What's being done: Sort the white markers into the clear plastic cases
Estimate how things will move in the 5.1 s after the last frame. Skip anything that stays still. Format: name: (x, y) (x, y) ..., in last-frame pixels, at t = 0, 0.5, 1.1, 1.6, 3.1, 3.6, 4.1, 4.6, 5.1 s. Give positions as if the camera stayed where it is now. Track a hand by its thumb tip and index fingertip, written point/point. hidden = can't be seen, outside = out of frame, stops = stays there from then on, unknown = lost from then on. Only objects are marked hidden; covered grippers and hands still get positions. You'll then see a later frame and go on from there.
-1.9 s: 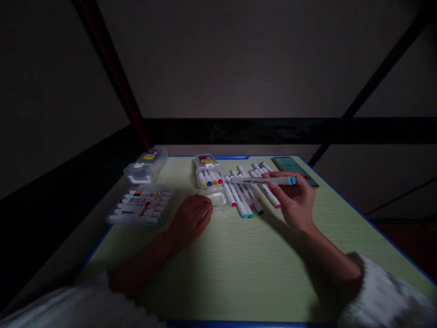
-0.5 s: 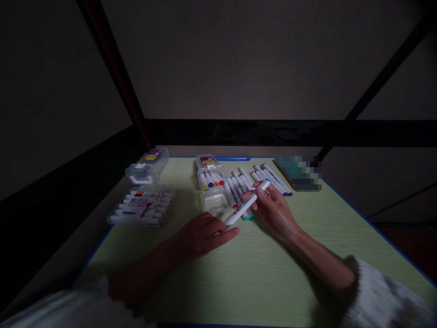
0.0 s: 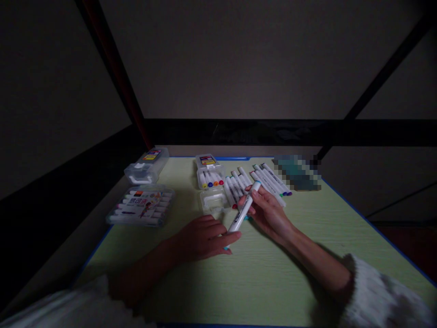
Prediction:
white marker with light blue ends: (242, 215) (239, 222) (238, 224) (237, 225) (237, 211) (239, 212) (236, 216) (236, 220) (233, 218)
left hand: (232, 252)/(237, 236) (234, 259)/(238, 247) (234, 262)/(237, 248) (234, 260)/(238, 250) (231, 248)/(238, 236) (225, 230)/(232, 213) (219, 222)/(232, 208) (220, 223)/(237, 209) (217, 220)/(230, 206)
right hand: (250, 191)/(247, 191) (244, 197)/(239, 199) (243, 201)/(238, 201) (241, 205)/(236, 204) (237, 210)/(232, 211) (236, 207)/(233, 215) (235, 209)/(232, 222) (233, 210)/(227, 227) (233, 211)/(227, 221)

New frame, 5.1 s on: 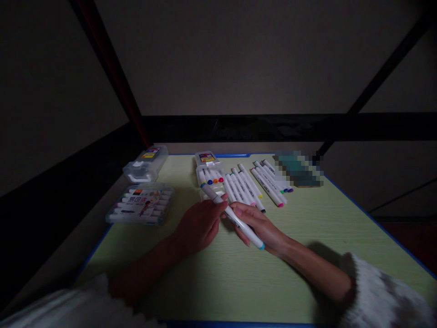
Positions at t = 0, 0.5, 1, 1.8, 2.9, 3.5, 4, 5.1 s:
white marker with light blue ends: (232, 216) (218, 205) (214, 198) (225, 198) (228, 198) (229, 198) (227, 196) (225, 191)
left hand: (216, 218)/(230, 204) (209, 210)/(213, 197) (209, 208)/(210, 193) (209, 209)/(212, 190) (212, 214)/(217, 187) (213, 215)/(221, 189) (213, 215)/(222, 206) (213, 214)/(218, 212)
right hand: (232, 208)/(227, 219) (231, 212)/(226, 217) (232, 210)/(228, 206) (235, 210)/(234, 201) (231, 218)/(228, 211) (230, 220)/(225, 209) (227, 227)/(224, 205) (229, 214)/(222, 199)

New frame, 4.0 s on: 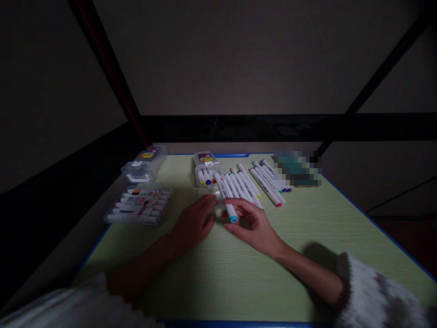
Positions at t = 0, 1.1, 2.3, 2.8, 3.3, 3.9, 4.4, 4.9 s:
white marker with light blue ends: (225, 196) (223, 191) (222, 190) (221, 189) stops
left hand: (211, 215)/(220, 205) (211, 213)/(217, 211) stops
right hand: (225, 226)/(222, 204) (227, 214)/(221, 199) (226, 214)/(219, 203) (226, 213)/(219, 207) (225, 212)/(218, 199) (228, 208)/(218, 197) stops

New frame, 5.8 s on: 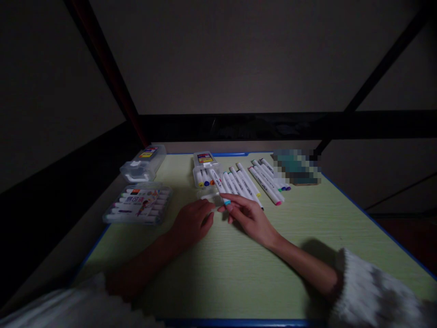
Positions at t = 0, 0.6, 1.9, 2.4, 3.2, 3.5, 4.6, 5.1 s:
white marker with light blue ends: (218, 185) (218, 185) (217, 188) (218, 188) (217, 185) (217, 184) (214, 175) (214, 175)
right hand: (226, 207)/(217, 195) (226, 208)/(217, 196) (226, 210)/(216, 199) (228, 214)/(216, 216) (226, 214)/(215, 211) (225, 214)/(217, 210) (226, 215)/(216, 203) (225, 215)/(215, 210)

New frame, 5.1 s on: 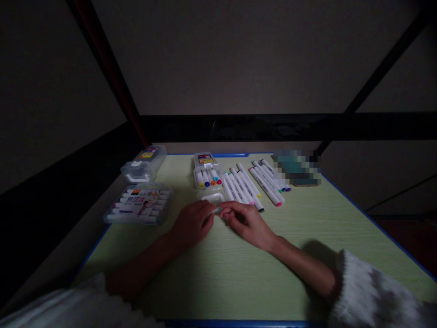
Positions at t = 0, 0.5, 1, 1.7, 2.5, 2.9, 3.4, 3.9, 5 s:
left hand: (211, 214)/(216, 213) (211, 214)/(215, 214) (211, 214)/(215, 214) (211, 215)/(215, 216) (213, 217)/(217, 218) (215, 218)/(219, 219) (216, 221)/(222, 221) stops
right hand: (225, 216)/(215, 210) (227, 220)/(218, 221) (247, 201)/(240, 200) (261, 191)/(253, 193) (255, 193)/(251, 194) (253, 193)/(251, 192) (252, 193)/(250, 191) (287, 178)/(282, 178) (301, 187)/(296, 190)

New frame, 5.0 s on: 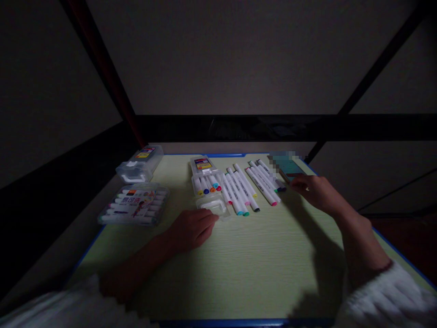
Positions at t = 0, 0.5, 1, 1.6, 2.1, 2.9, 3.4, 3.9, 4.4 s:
right hand: (295, 186)/(291, 190) (292, 189)/(288, 193) (289, 189)/(286, 192) (288, 189)/(283, 193) (264, 189)/(261, 191) (247, 199)/(250, 202) (248, 199)/(252, 201) (248, 199)/(253, 201) (252, 192)/(255, 194)

